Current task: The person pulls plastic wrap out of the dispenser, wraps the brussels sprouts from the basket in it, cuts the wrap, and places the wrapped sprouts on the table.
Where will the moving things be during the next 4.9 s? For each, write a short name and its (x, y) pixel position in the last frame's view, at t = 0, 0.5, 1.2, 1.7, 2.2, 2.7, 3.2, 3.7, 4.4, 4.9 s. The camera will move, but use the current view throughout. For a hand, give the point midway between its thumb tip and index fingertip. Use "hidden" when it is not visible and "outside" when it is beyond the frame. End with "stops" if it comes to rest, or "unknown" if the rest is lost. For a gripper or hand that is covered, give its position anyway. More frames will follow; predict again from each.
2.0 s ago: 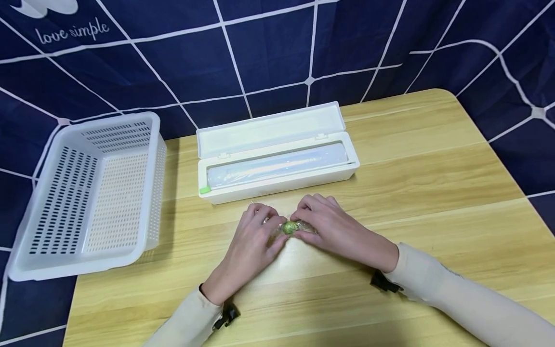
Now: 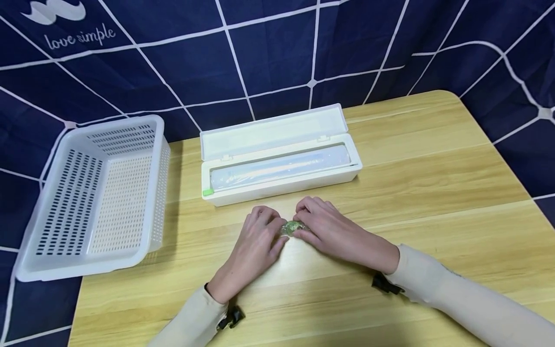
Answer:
plastic-wrapped brussels sprout: (292, 227) (294, 228) (302, 227) (302, 229) (303, 238) (300, 241) (297, 243) (289, 233) (275, 215) (280, 218)
left hand: (296, 234) (298, 237) (296, 237) (293, 244) (303, 248) (304, 244) (301, 243) (294, 238) (280, 221) (284, 223)
right hand: (302, 231) (305, 227) (311, 221) (312, 222) (310, 232) (305, 234) (304, 236) (294, 217) (305, 216) (297, 223)

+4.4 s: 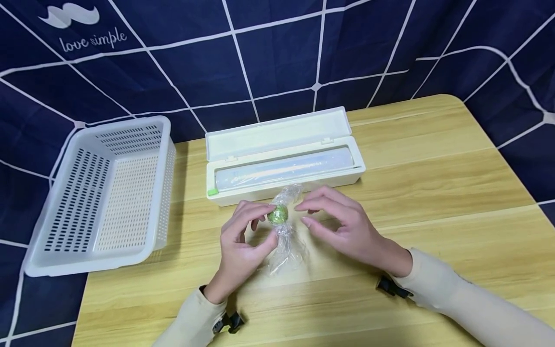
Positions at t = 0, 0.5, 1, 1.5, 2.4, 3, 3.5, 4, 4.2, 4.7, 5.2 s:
plastic-wrapped brussels sprout: (278, 215) (283, 218) (288, 219) (289, 220) (291, 217) (292, 218) (290, 220) stops
left hand: (283, 221) (288, 223) (293, 226) (296, 227) (299, 231) (299, 232) (296, 234) stops
right hand: (309, 216) (300, 223) (299, 223) (303, 231) (308, 231) (308, 227) (306, 230) stops

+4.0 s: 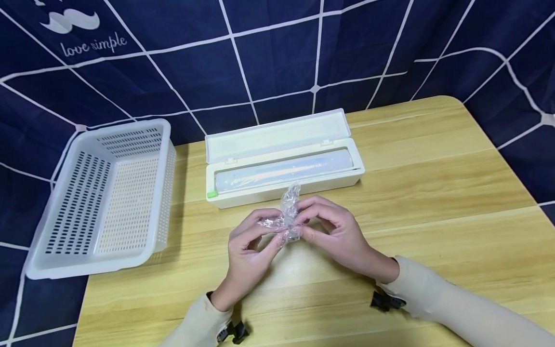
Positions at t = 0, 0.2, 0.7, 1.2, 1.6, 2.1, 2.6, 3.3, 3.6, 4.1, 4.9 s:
left hand: (293, 234) (295, 235) (294, 235) (291, 234) (289, 229) (297, 221) (293, 220) (297, 224) (296, 228) (297, 229) (296, 234)
right hand: (305, 231) (305, 231) (304, 230) (301, 230) (302, 228) (305, 226) (303, 218) (305, 225) (304, 226) stops

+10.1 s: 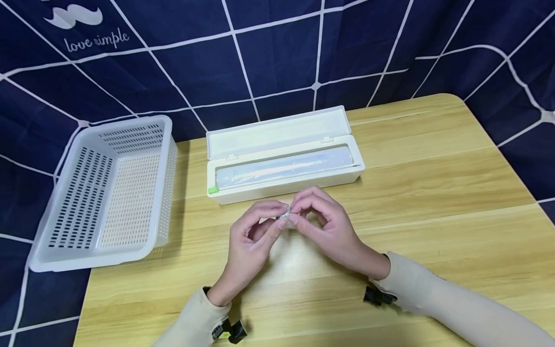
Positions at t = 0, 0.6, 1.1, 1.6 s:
plastic-wrapped brussels sprout: (285, 218) (283, 220) (289, 223) (293, 232)
left hand: (294, 220) (296, 222) (299, 228) (302, 237)
right hand: (298, 219) (299, 216) (303, 220) (307, 230)

